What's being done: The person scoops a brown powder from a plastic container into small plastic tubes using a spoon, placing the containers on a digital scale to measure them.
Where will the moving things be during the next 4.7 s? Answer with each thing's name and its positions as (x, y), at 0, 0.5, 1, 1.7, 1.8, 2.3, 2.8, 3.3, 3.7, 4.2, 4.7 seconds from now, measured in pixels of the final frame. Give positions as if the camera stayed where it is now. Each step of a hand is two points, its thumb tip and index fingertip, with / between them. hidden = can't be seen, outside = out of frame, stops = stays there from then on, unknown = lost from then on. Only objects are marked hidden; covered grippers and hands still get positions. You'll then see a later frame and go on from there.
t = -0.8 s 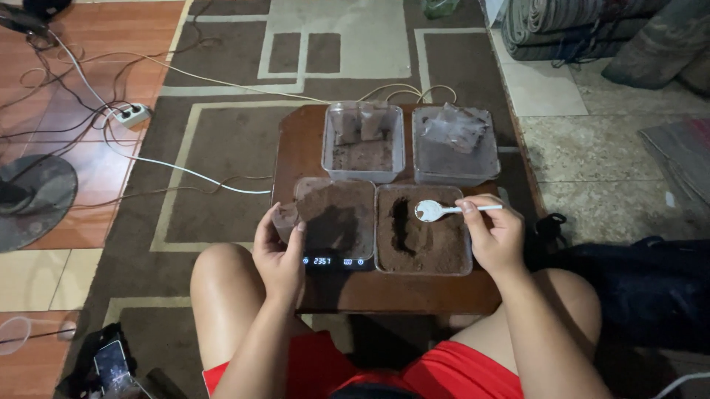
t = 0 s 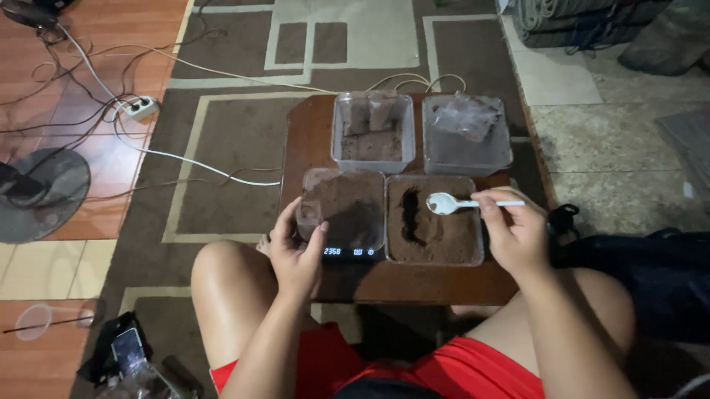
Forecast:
white plastic spoon: (469, 204) (497, 205) (476, 196) (485, 199) (484, 199) (456, 213) (444, 229) (442, 228) (452, 219) (439, 230) (436, 226)
small clear plastic tube of brown powder: (309, 217) (317, 217) (316, 221) (283, 220) (266, 219) (269, 215) (307, 217) (300, 218) stops
left hand: (329, 228)/(301, 200) (333, 230)/(311, 198) (330, 234)/(309, 205) (299, 228)/(273, 204) (284, 225)/(255, 205) (287, 217)/(259, 199) (326, 226)/(298, 200) (319, 226)/(293, 201) stops
right hand: (483, 196)/(473, 198) (510, 212)/(515, 199) (491, 201)/(505, 183) (523, 190)/(504, 194) (520, 190)/(504, 195) (472, 208)/(465, 212) (460, 216)/(449, 222) (457, 214)/(449, 220) (474, 202)/(466, 206) (452, 216)/(445, 224) (446, 214)/(440, 218)

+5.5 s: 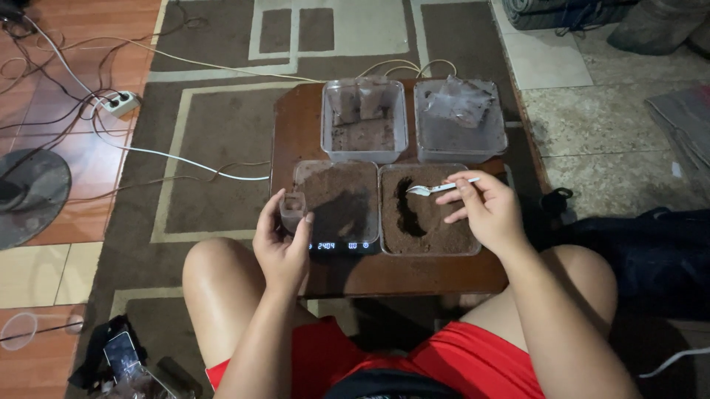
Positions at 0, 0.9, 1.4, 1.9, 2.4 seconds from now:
white plastic spoon: (440, 187) (441, 187) (439, 194) (434, 191) (432, 200)
right hand: (462, 181)/(450, 177) (445, 216)/(452, 176) (439, 194)/(441, 189) (441, 195)/(435, 195) (438, 201)/(433, 190)

